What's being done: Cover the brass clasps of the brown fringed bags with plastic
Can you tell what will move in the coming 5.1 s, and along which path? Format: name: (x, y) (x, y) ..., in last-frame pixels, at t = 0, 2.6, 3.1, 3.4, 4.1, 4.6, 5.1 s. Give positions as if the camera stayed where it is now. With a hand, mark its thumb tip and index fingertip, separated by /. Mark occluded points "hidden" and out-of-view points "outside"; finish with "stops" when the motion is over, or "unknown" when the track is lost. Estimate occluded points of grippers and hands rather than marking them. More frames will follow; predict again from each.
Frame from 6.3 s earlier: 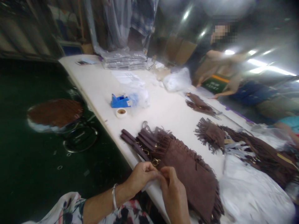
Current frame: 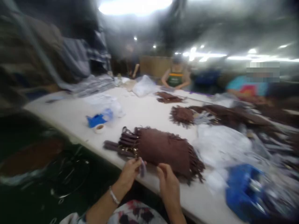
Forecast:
thin translucent plastic sheet: (216, 179) (208, 159) (199, 198) (188, 190) (167, 173) (166, 174) (162, 172)
right hand: (156, 169)/(156, 167) (209, 172)/(211, 169) (221, 195)/(219, 188) (198, 196)/(192, 188) (226, 151)/(232, 148) (227, 155)/(231, 152) (174, 175)/(171, 175)

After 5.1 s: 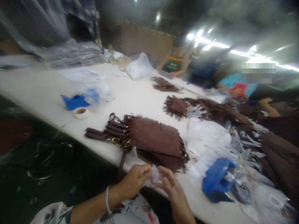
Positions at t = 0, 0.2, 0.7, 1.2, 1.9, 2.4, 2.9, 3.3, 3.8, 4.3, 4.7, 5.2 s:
thin translucent plastic sheet: (155, 175) (140, 181) (122, 183) (110, 178) (98, 172) (92, 174) (85, 176) (88, 173) (91, 175) (92, 178) (93, 177) (95, 176)
brown bag strap with brass clasp: (121, 165) (121, 165) (121, 165) (121, 165) (120, 159) (114, 161) (108, 163) (108, 161) (112, 164) stops
left hand: (153, 173)/(153, 182) (138, 181)/(137, 186) (123, 178)/(121, 183) (113, 174)/(112, 180) (102, 175)/(100, 175) (93, 174)/(95, 175) (90, 175)/(90, 175) (91, 174)/(91, 173) (96, 168)/(100, 168) (96, 172)/(95, 172) (98, 172)/(97, 172) (101, 170)/(98, 171)
right hand: (166, 175)/(162, 172) (149, 179)/(149, 170) (125, 185)/(128, 175) (113, 179)/(115, 173) (115, 162)/(120, 160) unknown

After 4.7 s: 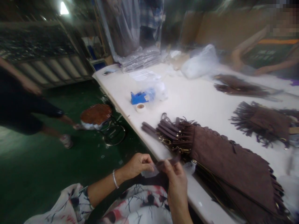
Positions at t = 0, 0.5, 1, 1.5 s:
thin translucent plastic sheet: (150, 171) (151, 171) (153, 172) (155, 175)
left hand: (155, 169)/(152, 167) (157, 168)/(153, 167) (159, 171)/(156, 169) (160, 172)/(159, 170)

